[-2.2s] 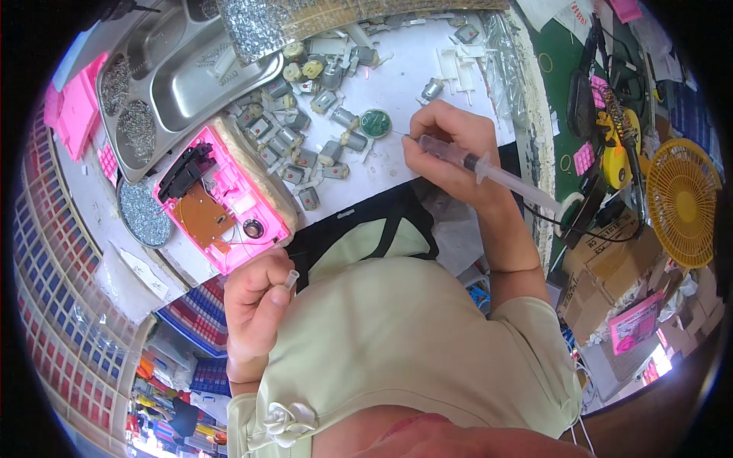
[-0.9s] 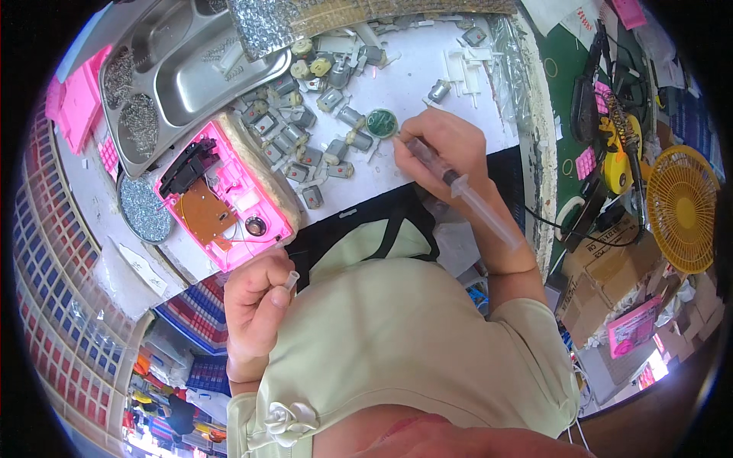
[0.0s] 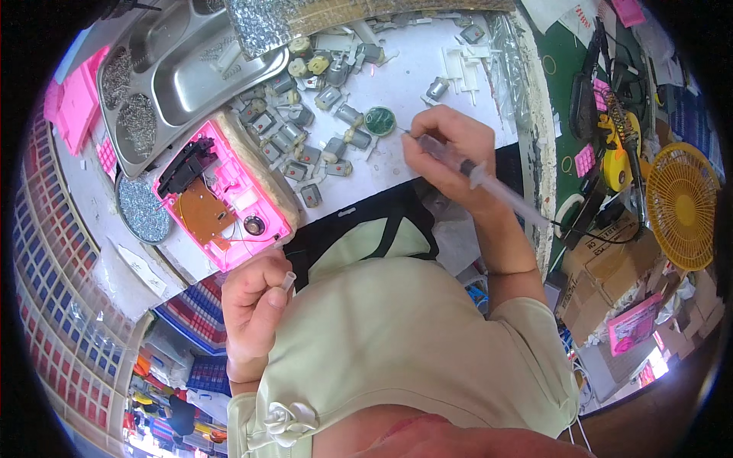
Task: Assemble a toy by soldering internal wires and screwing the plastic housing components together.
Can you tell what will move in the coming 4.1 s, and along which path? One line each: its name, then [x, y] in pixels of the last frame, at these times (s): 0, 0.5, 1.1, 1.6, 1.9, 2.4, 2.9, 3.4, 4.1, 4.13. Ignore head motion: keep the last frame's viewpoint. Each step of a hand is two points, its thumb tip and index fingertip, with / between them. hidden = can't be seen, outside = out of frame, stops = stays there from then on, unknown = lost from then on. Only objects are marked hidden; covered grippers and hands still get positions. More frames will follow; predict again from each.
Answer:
clear plastic syringe: [475, 173] [485, 156] [489, 164] [500, 183] [487, 196] [415, 215] [427, 182] [559, 124] hidden hidden
clear needle cap: [287, 281] [287, 282] [291, 273] [362, 236] [359, 243] [366, 235] [362, 212] [542, 79] hidden hidden
left hand: [281, 291]/[284, 298] [282, 291]/[284, 298] [286, 281]/[289, 291] [343, 250]/[345, 249] [345, 256]/[344, 259] [358, 244]/[350, 256] [350, 216]/[346, 225] [314, 215]/[328, 201] [232, 203]/[320, 194] [231, 196]/[328, 186]
right hand: [407, 139]/[416, 134] [412, 137]/[422, 134] [418, 140]/[428, 135] [429, 222]/[438, 194] [403, 241]/[410, 216] [416, 179]/[411, 219] [449, 186]/[423, 178] [576, 146]/[565, 130] [514, 190]/[508, 157] [475, 195]/[473, 163]

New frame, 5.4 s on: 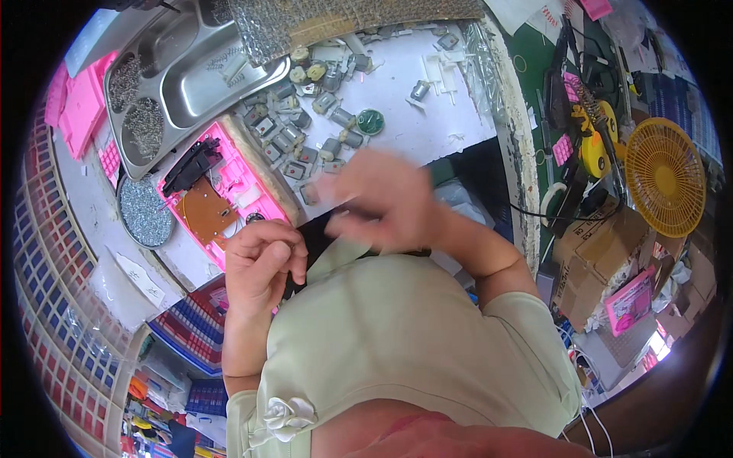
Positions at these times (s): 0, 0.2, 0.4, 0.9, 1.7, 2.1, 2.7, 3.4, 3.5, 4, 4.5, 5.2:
small silver motor: [420, 90] [420, 90] [421, 88] [392, 110] [391, 137] [333, 187] [323, 191] [304, 227] [302, 229] [294, 235] [284, 209] [226, 176]
left hand: [278, 245]/[289, 233] [269, 239]/[275, 228] [277, 240]/[279, 228] [277, 244]/[278, 230] [304, 223]/[301, 206] [324, 207]/[308, 185] [322, 213]/[304, 197] [296, 233]/[280, 228] [295, 234]/[279, 230] [285, 235]/[276, 232] [217, 194]/[207, 187] [247, 215]/[241, 206]
right hand: [343, 199]/[336, 169] [430, 99]/[441, 74] [415, 100]/[420, 74] [395, 129]/[386, 99] [406, 142]/[385, 112] [354, 187]/[328, 164] [339, 203]/[322, 170] [321, 233]/[296, 211] [318, 236]/[295, 217] [312, 232]/[285, 227] [308, 211]/[286, 200] [251, 172]/[236, 156]

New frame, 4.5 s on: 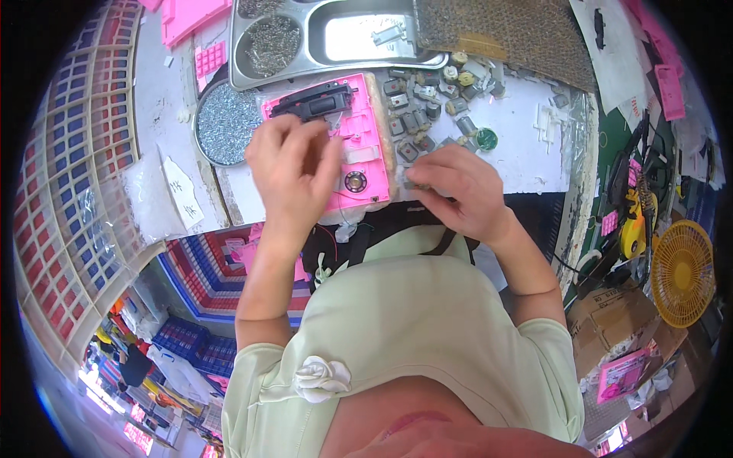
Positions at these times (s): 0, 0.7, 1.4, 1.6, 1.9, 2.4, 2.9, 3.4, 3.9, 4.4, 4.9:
small silver motor: [410, 179] [364, 125] [361, 124] hidden hidden hidden hidden hidden hidden hidden [357, 123]
thin yellow wire: [284, 139] [284, 139] [294, 130] [296, 133] [293, 145] [310, 158] [301, 153] [304, 146] [301, 146] [292, 147] hidden
thin purple wire: [261, 127] [261, 127] [294, 127] [295, 129] [296, 140] [297, 156] [289, 128] [275, 127] [285, 138] [282, 145] hidden
thin red wire: hidden [267, 122] hidden hidden hidden [301, 158] [293, 142] [285, 126] [283, 132] [277, 133] hidden
left hand: [328, 140]/[323, 128] [342, 173]/[344, 161] [292, 143]/[287, 133] [296, 145]/[290, 138] [293, 154]/[287, 149] [270, 164]/[261, 157] [309, 128]/[303, 113] [297, 128]/[294, 125] [303, 139]/[297, 134] [293, 135]/[285, 133] [179, 390]/[148, 389]
right hand: [414, 191]/[411, 172] [370, 135]/[365, 114] [373, 117]/[373, 102] [336, 128]/[316, 116] [312, 136]/[294, 130] [332, 132]/[325, 127] [308, 115]/[301, 107] [336, 120]/[307, 111] [323, 126]/[312, 118] [314, 127]/[304, 120] [367, 122]/[369, 111]

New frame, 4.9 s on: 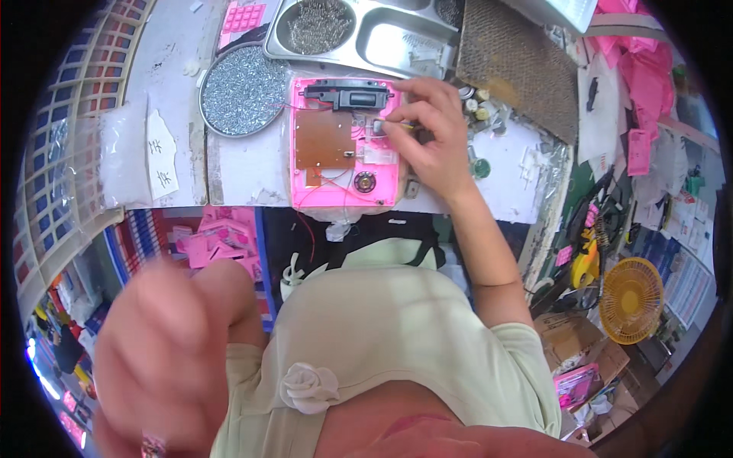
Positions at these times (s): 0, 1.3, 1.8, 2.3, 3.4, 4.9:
black soldering iron: [601, 250] [601, 250] [601, 250] [601, 250] [599, 275] [466, 169]
right hand: [392, 128]/[399, 119] [395, 126]/[401, 116] [390, 127]/[397, 118] [390, 127]/[399, 116] [598, 276]/[599, 279] [440, 193]/[456, 180]

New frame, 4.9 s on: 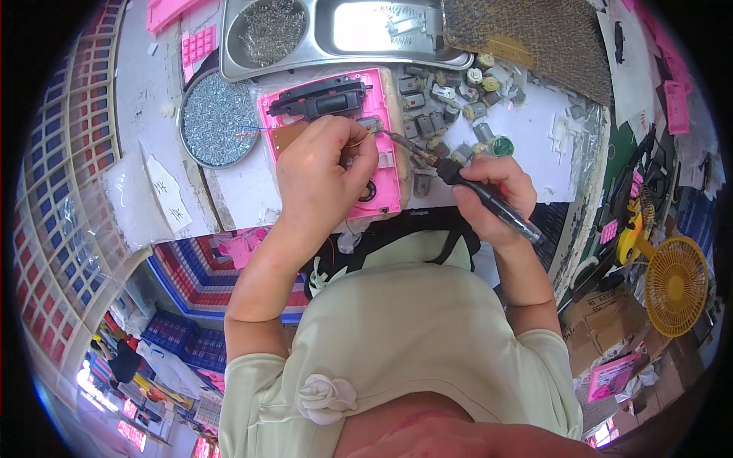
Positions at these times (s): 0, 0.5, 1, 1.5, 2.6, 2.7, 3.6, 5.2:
black soldering iron: [460, 177] [459, 178] [462, 179] [456, 181] [470, 175] [467, 174] [456, 177] [304, 109]
thin red wire: [251, 134] [251, 134] [251, 134] [251, 134] [251, 134] [251, 134] [251, 134] [333, 115]
right hand: [450, 189]/[466, 172] [447, 189]/[462, 172] [452, 190]/[468, 173] [447, 191]/[463, 175] [454, 185]/[470, 169] [454, 181]/[469, 166] [439, 183]/[453, 167] [348, 124]/[334, 62]

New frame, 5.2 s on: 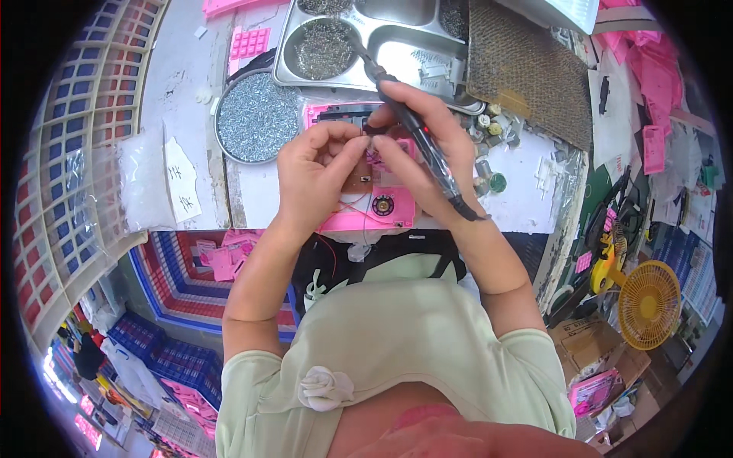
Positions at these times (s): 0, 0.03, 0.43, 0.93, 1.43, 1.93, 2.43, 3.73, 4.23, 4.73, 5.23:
black soldering iron: [407, 118] [405, 117] [397, 115] [397, 117] [459, 155] [441, 188] [433, 189] [432, 188] [428, 184] [431, 185] [454, 194]
thin red wire: [368, 135] [366, 135] [362, 134] [363, 134] [368, 138] [363, 137] [362, 137] [360, 137] [347, 147] stops
left hand: [360, 141]/[362, 135] [358, 141]/[361, 135] [354, 141]/[363, 139] [355, 142]/[357, 142] [362, 147]/[356, 146] [360, 146]/[354, 143] [355, 142]/[349, 141] stops
right hand: [385, 144]/[388, 91] [381, 141]/[383, 88] [374, 134]/[373, 84] [376, 136]/[375, 92] [436, 167]/[454, 138] [427, 197]/[435, 173] [419, 192]/[422, 171] [422, 190]/[419, 174] [415, 187]/[415, 168] [417, 186]/[417, 169] [438, 199]/[445, 175]

